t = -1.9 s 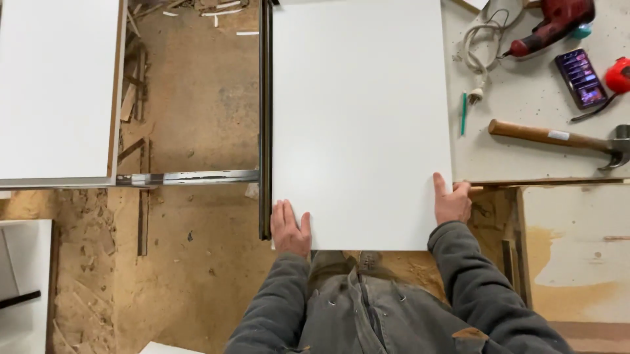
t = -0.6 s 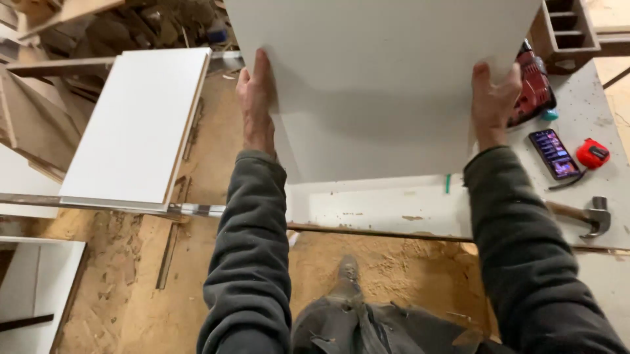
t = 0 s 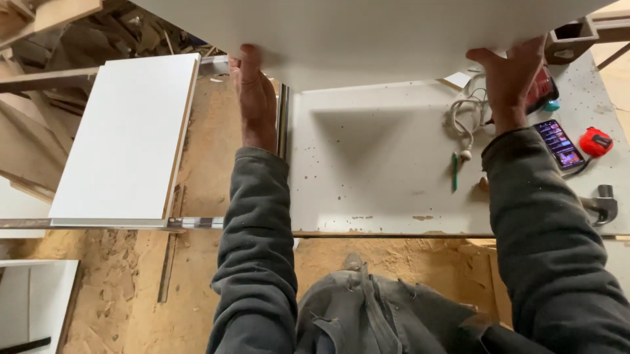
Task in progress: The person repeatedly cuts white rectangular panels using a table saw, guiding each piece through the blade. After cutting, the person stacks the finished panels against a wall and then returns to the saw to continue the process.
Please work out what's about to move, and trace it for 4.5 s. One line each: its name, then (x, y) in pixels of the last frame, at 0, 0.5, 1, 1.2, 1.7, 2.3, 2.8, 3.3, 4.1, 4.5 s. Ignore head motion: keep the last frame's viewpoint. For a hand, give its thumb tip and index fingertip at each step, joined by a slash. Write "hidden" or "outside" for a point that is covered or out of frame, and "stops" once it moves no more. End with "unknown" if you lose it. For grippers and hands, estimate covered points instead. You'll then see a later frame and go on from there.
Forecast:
white rectangular panel: (374, 29) (390, 88) (381, 213) (371, 197) (368, 177) (365, 165) (361, 171) (388, 169) (409, 166) (411, 168)
sliding saw table with metal fence: (413, 148) (413, 148) (413, 148) (413, 148) (413, 148) (413, 148) (433, 92) (454, 101) (494, 97) (486, 93)
left hand: (247, 51)/(248, 29) (232, 119)/(227, 87) (258, 329)/(277, 289) (285, 301)/(298, 285) (295, 278)/(306, 272) (266, 281)/(291, 236) (258, 238)/(305, 208) (294, 234)/(340, 202) (320, 189)/(354, 175) (324, 188)/(358, 173)
right hand: (467, 57)/(516, 17) (461, 107)/(506, 80) (493, 329)/(467, 297) (468, 299)/(451, 290) (459, 277)/(445, 270) (453, 265)/(445, 262) (403, 262)/(417, 270) (386, 255)/(413, 274) (383, 253)/(403, 277) (359, 232)/(394, 260)

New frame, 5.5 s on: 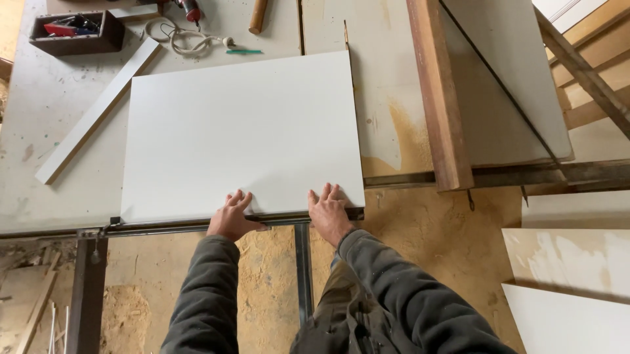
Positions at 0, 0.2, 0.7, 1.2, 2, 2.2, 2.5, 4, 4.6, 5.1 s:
white rectangular panel: (242, 138) (243, 127) (243, 63) (240, 3) outside outside outside (217, 155) (235, 202) (262, 218)
sliding saw table with metal fence: (167, 61) (169, 53) outside outside outside outside outside (157, 45) (125, 145) (125, 145)
left hand: (266, 231)/(249, 193) (265, 220)/(249, 182) (264, 164)/(250, 129) (262, 112)/(248, 81) (259, 56)/(247, 32) (258, 54)/(246, 34) (254, 65)/(244, 49) (302, 244)/(307, 254) (340, 280)/(341, 295) (307, 307)/(321, 295)
right hand: (320, 217)/(312, 188) (313, 213)/(312, 178) (308, 158)/(308, 124) (308, 101)/(302, 79) (304, 52)/(299, 30) (302, 56)/(300, 31) (305, 70)/(298, 45) (290, 106)/(287, 86) (306, 127)/(318, 125) (289, 138)/(307, 135)

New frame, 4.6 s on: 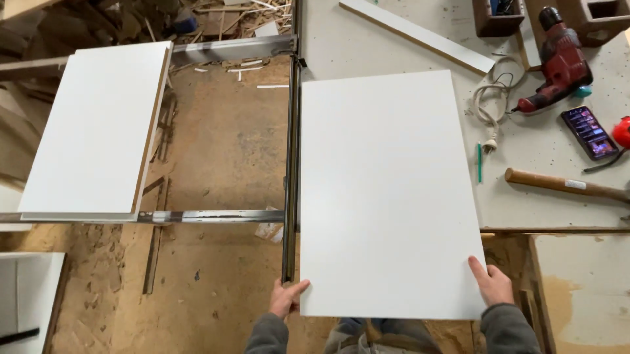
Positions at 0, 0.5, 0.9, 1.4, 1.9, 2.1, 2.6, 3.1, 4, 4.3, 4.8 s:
white rectangular panel: (388, 189) (371, 215) (302, 213) outside outside outside outside outside outside hidden hidden
white rectangular panel: (98, 126) (98, 126) (98, 126) (98, 126) (98, 126) (98, 126) (98, 126) (98, 126) (98, 126) (98, 126) (52, 122)
left hand: (307, 283)/(292, 279) (287, 249)/(295, 260) (246, 303)/(256, 330) outside outside outside outside outside (31, 351)/(56, 348) (39, 270)/(52, 270) (45, 189)/(36, 184)
right hand: (472, 261)/(474, 273) (457, 239)/(460, 258) unknown

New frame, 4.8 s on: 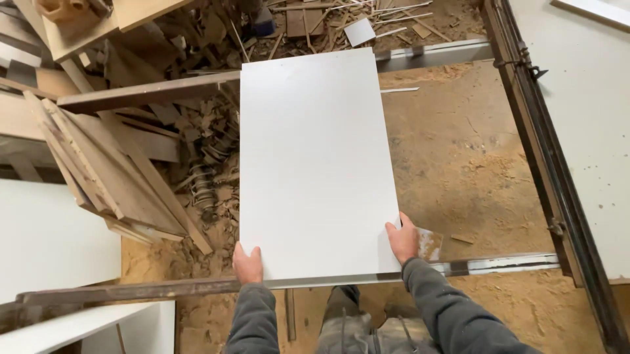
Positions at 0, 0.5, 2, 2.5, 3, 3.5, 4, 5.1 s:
white rectangular panel: (317, 167) (318, 170) (313, 183) (328, 239) (363, 273) (558, 281) outside outside
left hand: (257, 246)/(239, 240) (245, 248)/(232, 247) (293, 245)/(254, 245) (272, 312)/(257, 324) (282, 312)/(288, 315) (484, 306)/(468, 302) (589, 286)/(588, 309) (618, 339)/(608, 352)
right hand: (388, 221)/(396, 211) (386, 254)/(399, 241) (397, 236)/(411, 225) (418, 296)/(424, 291) (472, 287)/(465, 306) outside outside outside

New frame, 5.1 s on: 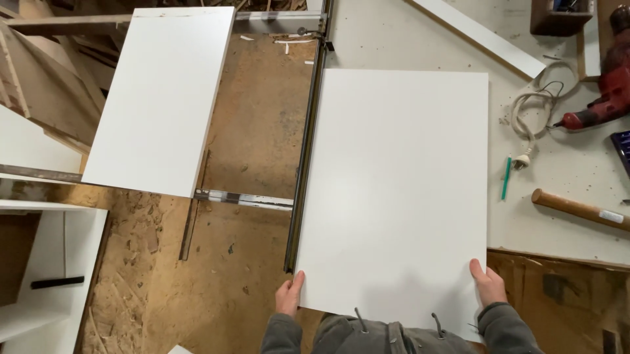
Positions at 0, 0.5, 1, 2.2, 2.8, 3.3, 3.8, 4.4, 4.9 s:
white rectangular panel: (396, 192) (397, 180) (398, 174) (404, 172) (398, 164) (404, 163) stops
sliding saw table with metal fence: (517, 118) (517, 118) (517, 118) (527, 134) (503, 88) (516, 86) (519, 94) (523, 94) (524, 94)
left hand: (299, 273)/(302, 286) (302, 235)/(278, 235) (309, 226)/(306, 232) (315, 260)/(328, 215) (297, 215)/(344, 199) (302, 200)/(348, 186) (306, 198)/(349, 186) (307, 198)/(349, 186) (312, 199)/(354, 185)
right hand: (475, 260)/(468, 265) (475, 242)/(471, 249) (479, 254)/(476, 269) (444, 245)/(491, 261) (441, 274)/(471, 291) (413, 266)/(442, 292) (394, 266)/(423, 289) (373, 260)/(401, 285) (308, 217)/(338, 237)

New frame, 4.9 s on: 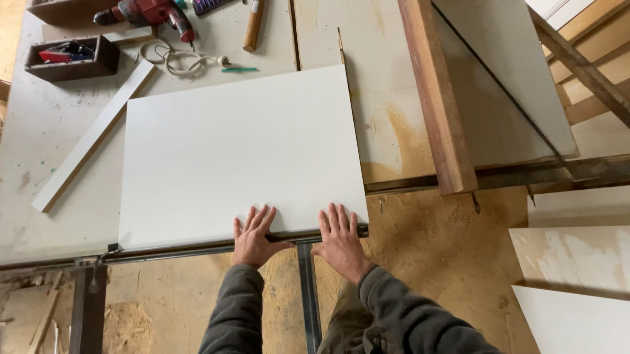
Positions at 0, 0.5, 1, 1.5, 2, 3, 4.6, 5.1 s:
white rectangular panel: (241, 159) (243, 124) (244, 51) outside (238, 4) (238, 189) (258, 210) (310, 276)
sliding saw table with metal fence: (167, 84) (171, 57) (133, 36) (141, 18) (122, 10) (147, 116) (92, 272) hidden
left hand: (294, 248)/(271, 208) (293, 207)/(272, 170) (289, 123)/(271, 92) (285, 71)/(268, 44) (280, 78)/(261, 56) (332, 249)/(294, 263) (347, 308)/(357, 306) (408, 337)/(423, 303)
right hand: (313, 247)/(326, 210) (323, 196)/(321, 170) (315, 119)/(314, 96) (311, 72)/(309, 47) (307, 79)/(307, 55) (321, 196)/(315, 192) unknown

